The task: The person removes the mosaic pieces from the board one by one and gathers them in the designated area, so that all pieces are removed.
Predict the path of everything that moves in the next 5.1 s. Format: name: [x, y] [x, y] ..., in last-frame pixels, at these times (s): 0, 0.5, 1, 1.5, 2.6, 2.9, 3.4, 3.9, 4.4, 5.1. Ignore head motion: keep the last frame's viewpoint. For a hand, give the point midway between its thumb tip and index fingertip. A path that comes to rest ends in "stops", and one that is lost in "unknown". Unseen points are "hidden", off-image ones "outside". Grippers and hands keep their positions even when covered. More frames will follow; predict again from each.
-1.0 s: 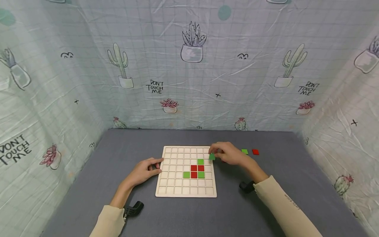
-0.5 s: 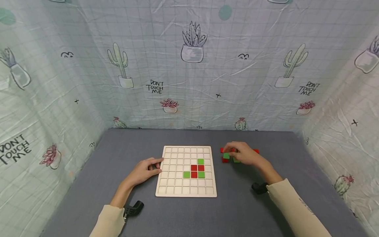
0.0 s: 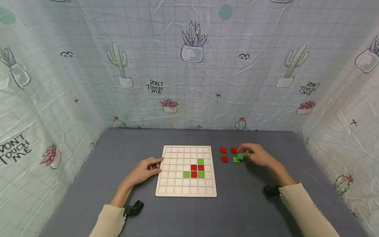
teal-green square tile: [240, 156] [247, 159] stops
right hand: [239, 154] [246, 156] [247, 158] [247, 158] [245, 161] [245, 161] [246, 159] [232, 155] [212, 157] [192, 166]

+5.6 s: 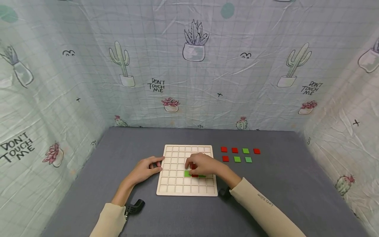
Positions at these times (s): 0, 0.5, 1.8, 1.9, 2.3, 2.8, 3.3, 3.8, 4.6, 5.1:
light green square tile: [187, 174] [187, 173] [187, 173] [187, 173] [187, 173] [193, 168] [206, 163] [226, 159] [253, 156] [262, 159]
right hand: [186, 173] [185, 175] [186, 173] [186, 172] [186, 172] [192, 166] [205, 162] [226, 157] [253, 154] [261, 156]

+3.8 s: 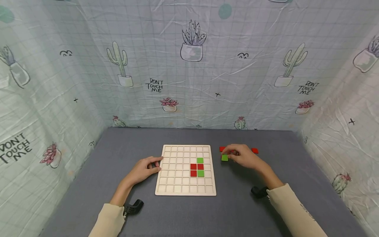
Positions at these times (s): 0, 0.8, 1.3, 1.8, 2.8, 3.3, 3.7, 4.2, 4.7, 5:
light green square tile: [224, 158] [251, 156] [260, 158] stops
right hand: [224, 156] [251, 153] [259, 156] [258, 157] [256, 160] [256, 160] [256, 161] [254, 159] [236, 155] [223, 154]

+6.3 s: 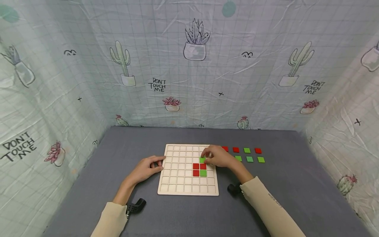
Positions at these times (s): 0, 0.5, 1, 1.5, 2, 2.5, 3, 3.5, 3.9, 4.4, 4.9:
light green square tile: [203, 160] [202, 160] [202, 160] [203, 160] [202, 160] [211, 159] [224, 162] [228, 168] stops
right hand: [201, 161] [202, 161] [202, 161] [203, 160] [202, 158] [210, 157] [223, 162] [228, 167] [229, 167] [228, 167] [228, 171]

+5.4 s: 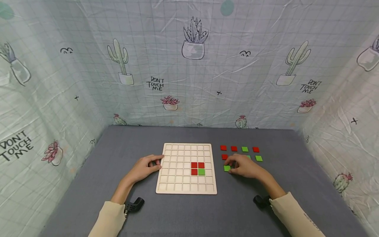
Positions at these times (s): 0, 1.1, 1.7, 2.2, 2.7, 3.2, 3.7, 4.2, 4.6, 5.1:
red square tile: [194, 165] [194, 165] [194, 165] [194, 165] [194, 165] [194, 165] [194, 165] [200, 162] [209, 160] [223, 161]
right hand: [226, 170] [216, 163] [196, 164] [192, 166] [193, 166] [194, 163] [193, 162] [198, 160] [208, 159] [223, 159]

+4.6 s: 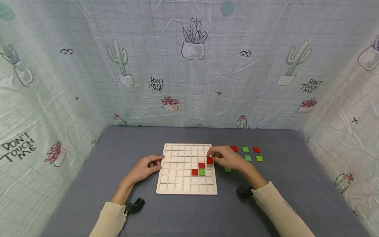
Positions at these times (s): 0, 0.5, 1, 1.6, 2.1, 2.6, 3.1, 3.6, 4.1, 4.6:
red square tile: [210, 161] [224, 162] [235, 164] [239, 167] stops
right hand: [209, 159] [223, 160] [235, 163] [239, 166] [240, 167] [239, 168] [238, 169] [238, 169] [237, 165] [218, 162]

